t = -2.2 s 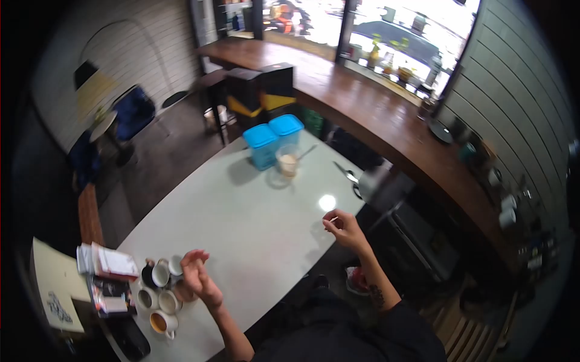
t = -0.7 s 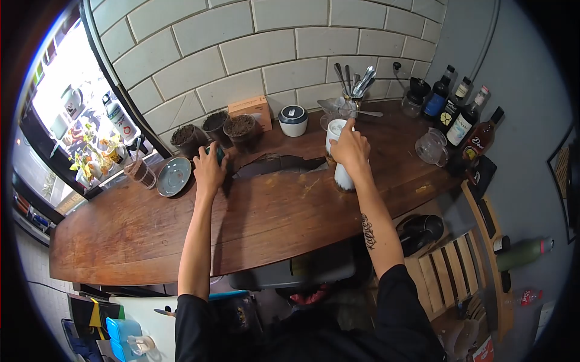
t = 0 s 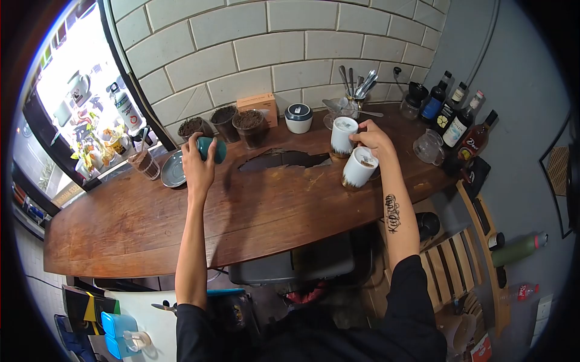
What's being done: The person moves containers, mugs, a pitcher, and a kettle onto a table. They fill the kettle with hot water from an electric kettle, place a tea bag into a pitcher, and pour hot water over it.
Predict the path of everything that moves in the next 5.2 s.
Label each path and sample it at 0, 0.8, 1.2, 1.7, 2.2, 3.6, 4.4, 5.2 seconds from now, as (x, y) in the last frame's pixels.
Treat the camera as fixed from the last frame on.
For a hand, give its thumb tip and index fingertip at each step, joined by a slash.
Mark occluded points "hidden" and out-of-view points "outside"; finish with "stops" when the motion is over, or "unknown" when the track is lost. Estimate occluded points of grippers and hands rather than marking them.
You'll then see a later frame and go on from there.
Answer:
teal ceramic cup: (211, 149) (213, 173) (195, 202) (180, 319) outside outside outside outside
white mug with gold handle: (343, 136) (359, 141) (349, 149) (243, 239) outside outside outside outside
white mug with gold handle: (360, 167) (357, 171) (356, 168) (336, 183) outside outside outside outside
left hand: (213, 142)/(199, 133) (207, 163)/(205, 156) (173, 197)/(185, 190) (174, 326)/(187, 297) outside outside outside outside
right hand: (348, 138)/(357, 128) (379, 169)/(370, 130) (371, 171)/(373, 146) (363, 167)/(368, 156) outside outside outside outside

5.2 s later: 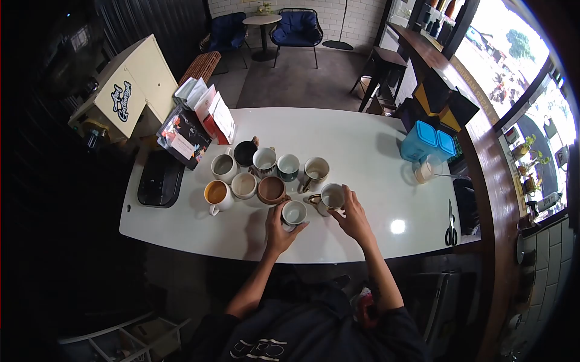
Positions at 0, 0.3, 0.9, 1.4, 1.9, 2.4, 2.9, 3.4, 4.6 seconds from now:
teal ceramic cup: (293, 214) (296, 212) (302, 206) stops
white mug with gold handle: (331, 198) (327, 195) (324, 188) stops
left hand: (306, 223)/(290, 203) (310, 221)/(291, 202) (315, 215)/(293, 201) (339, 231)/(324, 216) (453, 306)/(455, 303) outside outside unknown
right hand: (330, 211)/(345, 184) (329, 208)/(337, 179) (323, 204)/(332, 176) (383, 236)/(391, 224) (473, 334)/(474, 333) unknown

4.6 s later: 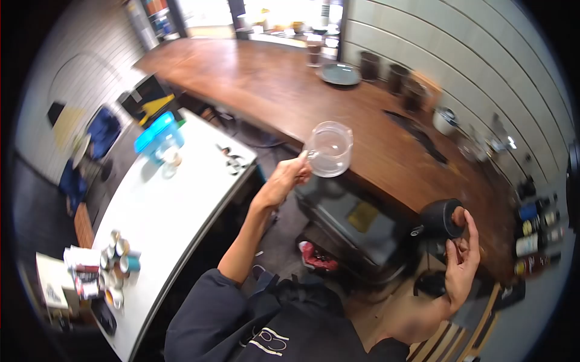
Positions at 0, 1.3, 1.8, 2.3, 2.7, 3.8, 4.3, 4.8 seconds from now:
clear glass pitcher: (329, 149) (147, 219) (145, 217) (153, 218) (155, 219) (155, 216) (153, 220) (156, 220)
black gooseneck kettle: (440, 220) (179, 202) (180, 199) (151, 183) (150, 182) (194, 187) (189, 190) (189, 190)
black kettle lid with wooden knob: (456, 217) (175, 197) (175, 194) (142, 187) (141, 187) (188, 182) (182, 186) (179, 185)
left hand: (300, 153)/(301, 175) (137, 229)/(145, 233) (135, 227)/(142, 231) (144, 229)/(151, 234) (145, 231)/(153, 235) (139, 228)/(146, 232) (142, 231)/(148, 235) (146, 232)/(152, 236)
right hand: (449, 243)/(467, 212) (174, 206)/(172, 188) (178, 208)/(170, 185) (151, 194)/(131, 183) (152, 194)/(130, 185) (190, 197)/(186, 173) (184, 199)/(179, 177) (175, 189)/(176, 179)

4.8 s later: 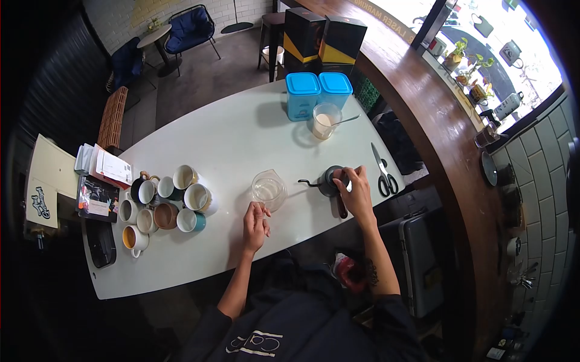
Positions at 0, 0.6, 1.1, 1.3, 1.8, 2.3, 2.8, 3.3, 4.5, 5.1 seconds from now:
black gooseneck kettle: (332, 181) (332, 181) (331, 182) (332, 182) (337, 181) (400, 320) outside outside outside outside
black kettle lid with wooden knob: (338, 176) (358, 192) stops
left hand: (258, 206)/(263, 214) (264, 208)/(262, 208) (261, 212)/(257, 213) (315, 210)/(312, 209) (343, 202)/(343, 208) (390, 330)/(382, 332) outside outside outside outside
right hand: (337, 180)/(343, 170) (358, 195)/(366, 187) (346, 200)/(343, 212) (341, 204)/(338, 218) (387, 250)/(382, 250) (359, 344)/(357, 340) outside outside outside outside

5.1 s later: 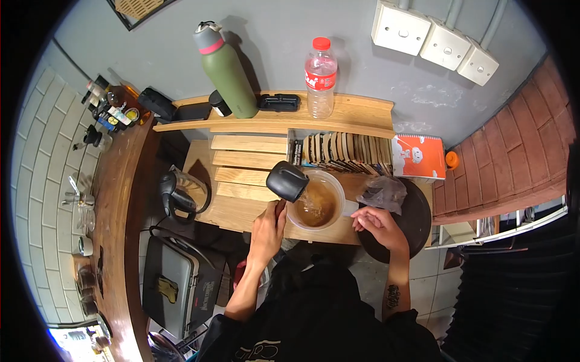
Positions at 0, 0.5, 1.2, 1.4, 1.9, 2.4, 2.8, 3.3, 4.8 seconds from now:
black gooseneck kettle: (287, 181) (295, 189) (232, 231) (198, 309) outside outside outside outside outside
left hand: (283, 211)/(281, 203) (292, 220)/(287, 214) (233, 265)/(248, 257) (205, 336)/(215, 323) outside outside outside outside outside
right hand: (359, 220)/(353, 218) (365, 216)/(360, 219) (319, 227)/(320, 232) (257, 272)/(259, 276) outside outside outside outside outside

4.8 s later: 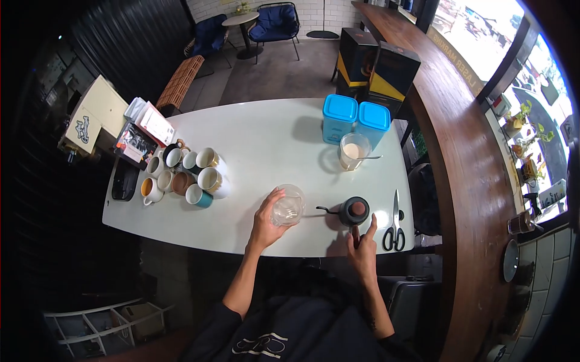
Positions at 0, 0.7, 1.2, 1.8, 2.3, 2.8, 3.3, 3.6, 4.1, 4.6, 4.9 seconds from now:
clear glass pitcher: (286, 205) (295, 209) (302, 206) (281, 206) (266, 206) (260, 201) (254, 206) (252, 209) (248, 215) (254, 308) outside
black gooseneck kettle: (354, 212) (372, 209) stops
black kettle lid with wooden knob: (358, 209) (377, 206) stops
left hand: (295, 221)/(284, 193) (309, 217)/(283, 199) (309, 214)/(277, 194) (192, 204)/(190, 197) (192, 208)/(184, 183) (193, 204)/(188, 180) (192, 203)/(188, 181) (193, 203)/(188, 181) (184, 193)/(183, 178) (230, 286)/(232, 286) outside
right hand: (352, 236)/(378, 216) (328, 240)/(334, 227) (294, 235)/(294, 228) (280, 211)/(284, 230) (252, 209)/(251, 229) (243, 202)/(242, 225) (243, 199)/(241, 223) (238, 203)/(239, 221) (225, 215)/(229, 234) (243, 337)/(243, 349) outside

